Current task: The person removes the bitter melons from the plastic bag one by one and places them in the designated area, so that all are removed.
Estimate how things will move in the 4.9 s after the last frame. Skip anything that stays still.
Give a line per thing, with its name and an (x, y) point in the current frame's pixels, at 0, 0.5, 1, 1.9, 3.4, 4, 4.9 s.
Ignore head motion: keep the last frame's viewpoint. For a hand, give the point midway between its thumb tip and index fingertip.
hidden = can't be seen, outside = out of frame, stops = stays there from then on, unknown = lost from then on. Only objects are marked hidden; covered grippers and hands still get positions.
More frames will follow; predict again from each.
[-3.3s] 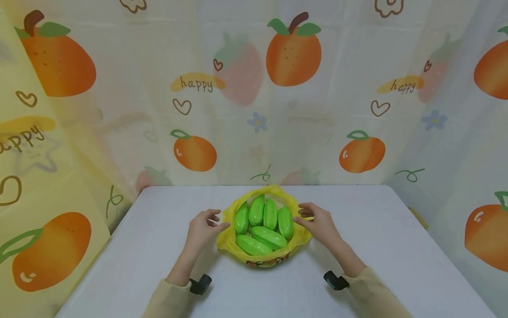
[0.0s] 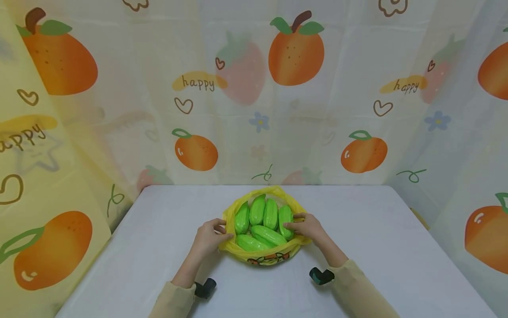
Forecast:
green bitter melon: (287, 222) (287, 221) (287, 220) (295, 212) (319, 201) (328, 201) (333, 207)
right hand: (285, 220) (285, 220) (284, 220) (292, 212) (316, 199) (325, 201) (330, 208)

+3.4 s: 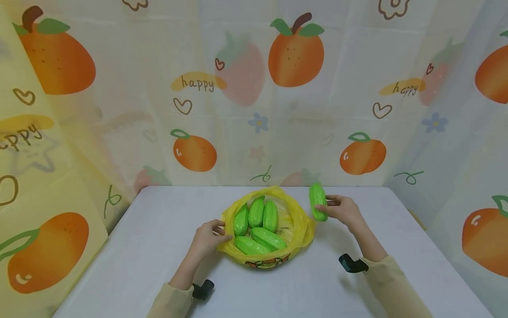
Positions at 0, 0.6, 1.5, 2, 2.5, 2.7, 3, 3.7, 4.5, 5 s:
green bitter melon: (318, 202) (327, 202) (332, 209) (334, 214) stops
right hand: (315, 201) (324, 203) (330, 210) (332, 213) (332, 215) stops

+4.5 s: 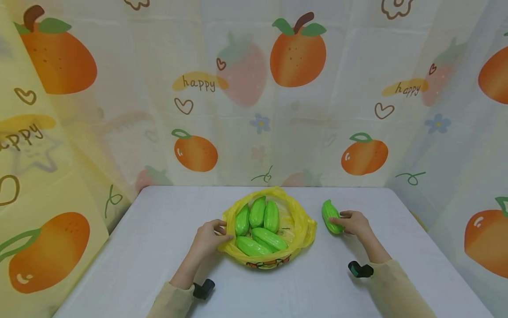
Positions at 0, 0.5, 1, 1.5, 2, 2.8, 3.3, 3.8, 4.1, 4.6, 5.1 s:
right hand: (330, 217) (330, 217) (332, 217) (334, 214) (330, 210) (307, 209) (295, 209) (283, 215) (278, 220) (273, 227) (272, 234)

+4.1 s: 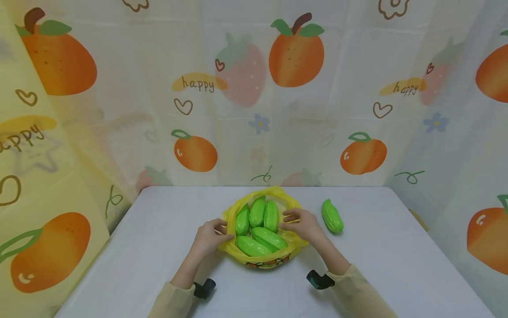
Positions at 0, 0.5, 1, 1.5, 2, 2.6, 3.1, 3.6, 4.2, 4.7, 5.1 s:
green bitter melon: (269, 238) (269, 238) (269, 238) (269, 238) (269, 238) (268, 239) (268, 240) (268, 239) (270, 236) (273, 233) (278, 228)
right hand: (277, 219) (273, 227) (272, 233) (271, 236) (270, 239) (270, 241) (269, 243) (268, 243) (270, 239) (272, 234) (277, 230)

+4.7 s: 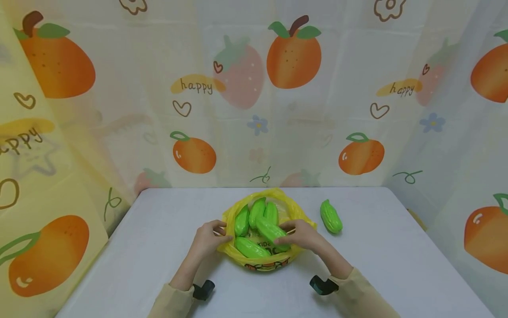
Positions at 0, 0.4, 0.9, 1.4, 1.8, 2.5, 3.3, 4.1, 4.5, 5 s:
green bitter melon: (272, 234) (277, 229) (284, 224) (292, 221) (301, 217) (318, 209) (333, 206) (348, 205) (355, 207) (359, 208)
right hand: (272, 234) (276, 230) (283, 227) (291, 223) (299, 219) (316, 212) (331, 208) (347, 210) (354, 210) (357, 212)

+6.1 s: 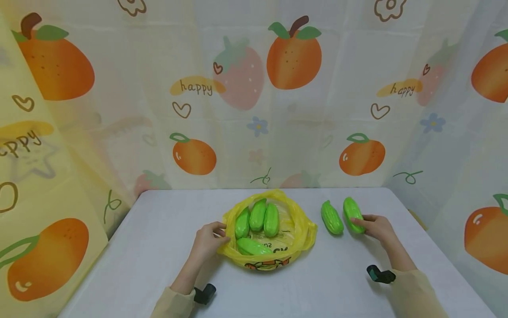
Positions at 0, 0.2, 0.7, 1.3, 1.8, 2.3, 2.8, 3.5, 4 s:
right hand: (352, 217) (350, 217) (348, 217) (347, 218) (347, 218) (348, 218) (355, 217) (351, 214) (341, 210)

